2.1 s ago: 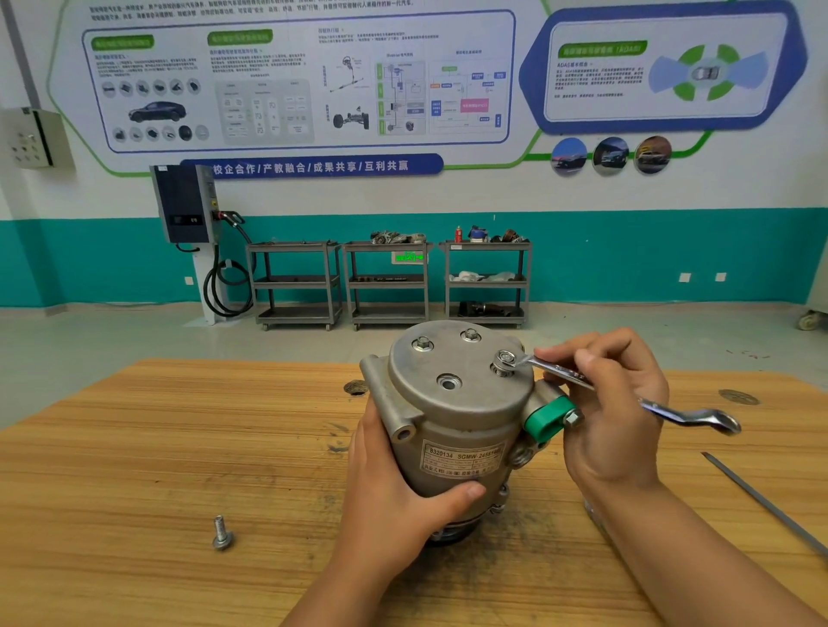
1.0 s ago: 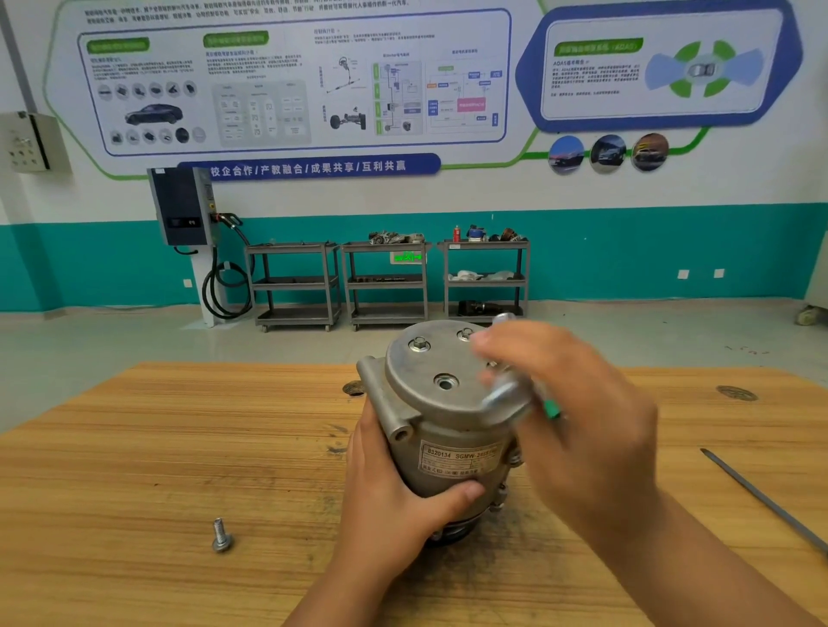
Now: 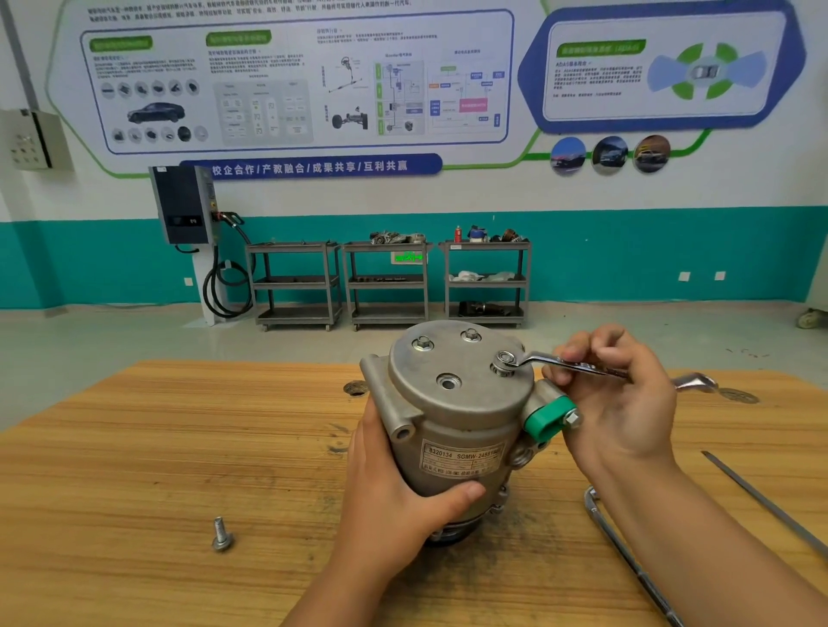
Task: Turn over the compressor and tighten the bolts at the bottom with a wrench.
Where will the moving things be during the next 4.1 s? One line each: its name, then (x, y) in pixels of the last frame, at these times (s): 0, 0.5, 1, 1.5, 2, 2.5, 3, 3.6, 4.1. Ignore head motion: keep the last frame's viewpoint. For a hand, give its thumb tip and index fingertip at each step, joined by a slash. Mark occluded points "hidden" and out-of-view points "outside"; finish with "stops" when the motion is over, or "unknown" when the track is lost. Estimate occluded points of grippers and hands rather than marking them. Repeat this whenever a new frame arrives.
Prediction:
silver offset ring wrench: (605, 372) (549, 438) (485, 414) (596, 318) (566, 337) (590, 346) (575, 337) (609, 358) (607, 411)
right hand: (590, 348)/(597, 353) (505, 394)/(507, 405) (460, 396)/(451, 371) (609, 298)/(599, 295) (580, 322)/(572, 318) (599, 325)/(596, 336) (579, 313)/(575, 318) (599, 320)/(577, 345) (580, 334)/(545, 374)

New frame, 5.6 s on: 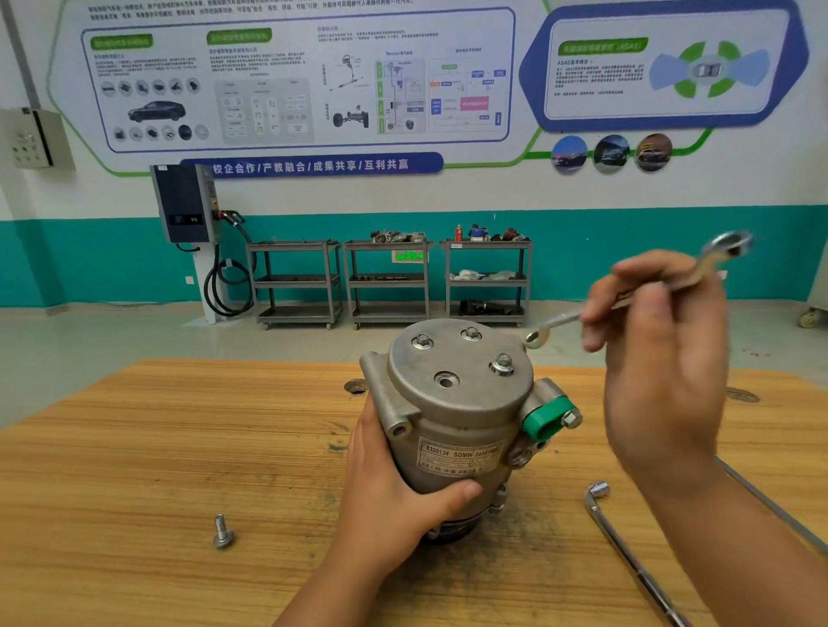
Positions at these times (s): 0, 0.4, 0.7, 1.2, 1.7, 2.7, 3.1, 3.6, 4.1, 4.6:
silver offset ring wrench: (624, 299) (583, 320) (568, 333) (604, 378) (543, 442) (599, 308) (571, 329) (609, 385) (533, 440) (506, 438)
right hand: (632, 276)/(607, 277) (608, 293)/(597, 289) (591, 313)/(584, 307) (622, 342)/(599, 344) (499, 385)/(487, 378) (596, 292)/(589, 292) (575, 318)/(573, 313) (608, 343)/(594, 344) (494, 379)/(498, 394) (478, 382)/(475, 369)

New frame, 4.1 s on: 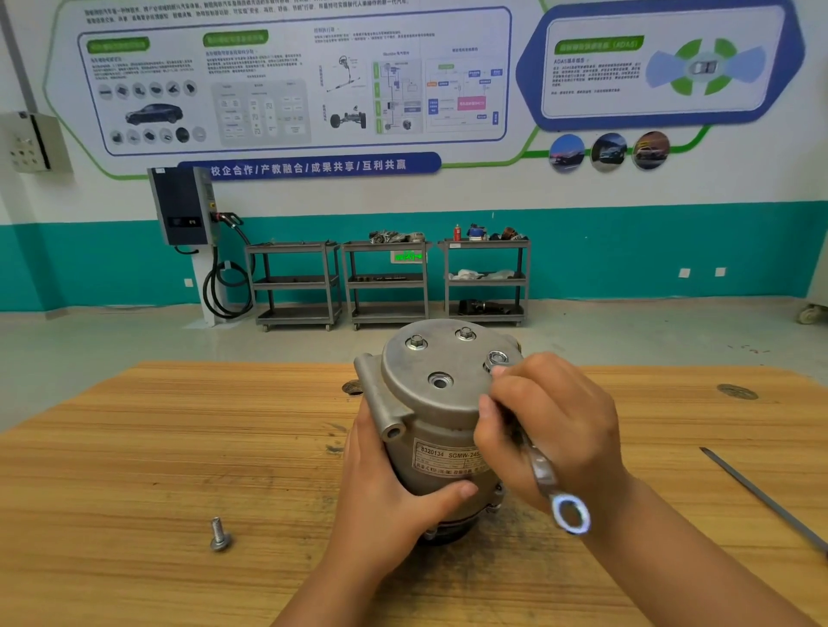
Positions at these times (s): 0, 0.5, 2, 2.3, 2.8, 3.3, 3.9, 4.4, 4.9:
silver offset ring wrench: (528, 440) (500, 437) (561, 433) (460, 425) (524, 396) (574, 323) (574, 436) (504, 434) (617, 337)
right hand: (488, 379)/(492, 394) (471, 382)/(469, 369) (505, 376)/(494, 380) (456, 387)/(454, 392) (481, 367)/(472, 334) (561, 317)/(551, 311) (512, 395)/(509, 405) (470, 378)/(473, 390) (573, 293)/(551, 305)

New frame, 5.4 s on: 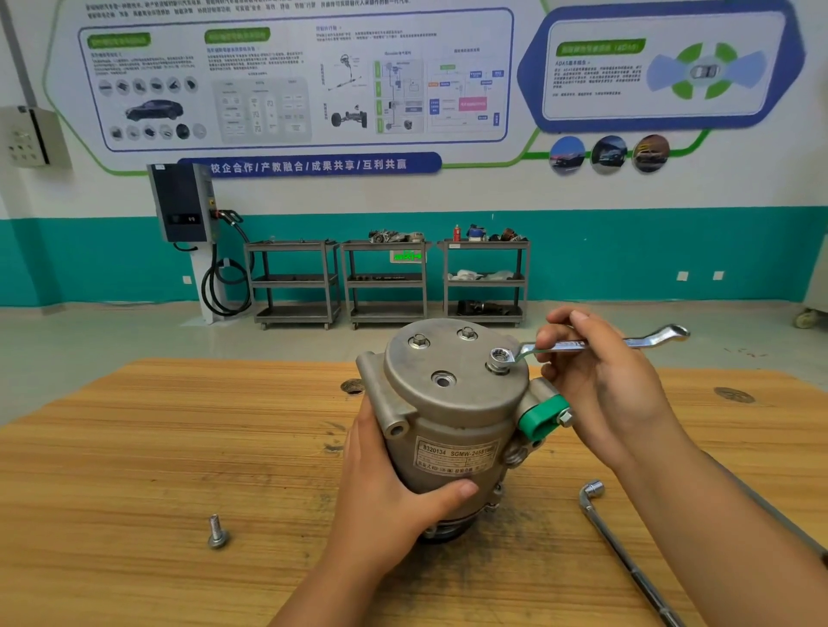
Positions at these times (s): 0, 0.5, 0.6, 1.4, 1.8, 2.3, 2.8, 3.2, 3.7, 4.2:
silver offset ring wrench: (587, 344) (578, 341) (577, 334) (597, 378) (585, 430) (465, 424) (633, 294) (572, 314) (592, 370) (522, 435)
right hand: (569, 313)/(548, 317) (572, 303)/(540, 309) (558, 320)/(537, 303) (573, 349)/(567, 348) (528, 372)/(515, 377) (463, 386)/(454, 367) (580, 290)/(572, 284) (560, 310)/(561, 304) (576, 335)/(577, 348) (494, 373)/(497, 392)

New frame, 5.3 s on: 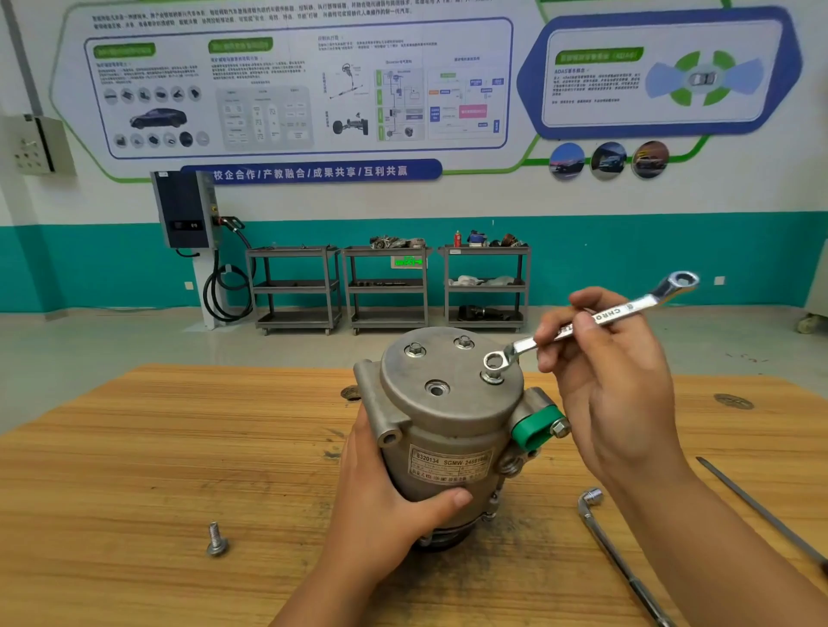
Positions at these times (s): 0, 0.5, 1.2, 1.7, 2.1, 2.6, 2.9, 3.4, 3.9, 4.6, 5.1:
silver offset ring wrench: (589, 322) (552, 348) (532, 449) (467, 417) (587, 322) (559, 350) (588, 383) (584, 433) (456, 428) (577, 322) (575, 358)
left hand: (469, 498)/(395, 394) (471, 500)/(391, 393) (476, 496)/(394, 390) (475, 489)/(401, 402) (469, 500)/(392, 395) (470, 498)/(393, 391) (470, 499)/(392, 395) (468, 498)/(392, 394) (470, 481)/(398, 409) (472, 499)/(393, 398) (470, 500)/(391, 397)
right hand: (575, 310)/(572, 304) (552, 341)/(547, 332) (495, 386)/(493, 399) (457, 392)/(444, 376) (593, 305)/(587, 306) (564, 340)/(567, 335) (581, 343)/(574, 354) (551, 371)/(525, 389) (436, 401)/(439, 400) (589, 296)/(564, 302) (578, 343)/(571, 340)

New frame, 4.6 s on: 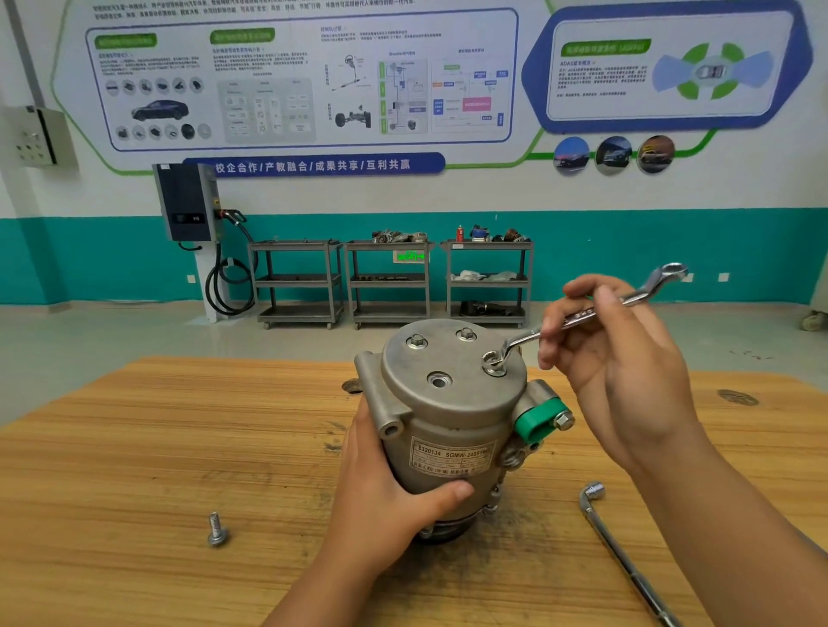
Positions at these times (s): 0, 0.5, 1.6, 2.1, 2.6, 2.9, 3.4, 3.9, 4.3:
silver offset ring wrench: (582, 314) (579, 351) (446, 413) (594, 309) (581, 323) (571, 334) (597, 379) (552, 439) (483, 430)
left hand: (473, 492)/(394, 391) (471, 493)/(392, 389) (447, 475)/(414, 446) (474, 489)/(394, 386) (473, 490)/(396, 381) (473, 492)/(393, 379) (475, 492)/(393, 378) (476, 487)/(394, 377) (479, 476)/(403, 384)
right hand: (595, 287)/(569, 293) (582, 335)/(576, 332) (422, 418)/(408, 405) (615, 286)/(587, 285) (593, 313)/(602, 299) (586, 321)/(588, 307) (606, 341)/(598, 352) (522, 380)/(511, 393) (450, 405)/(430, 377)

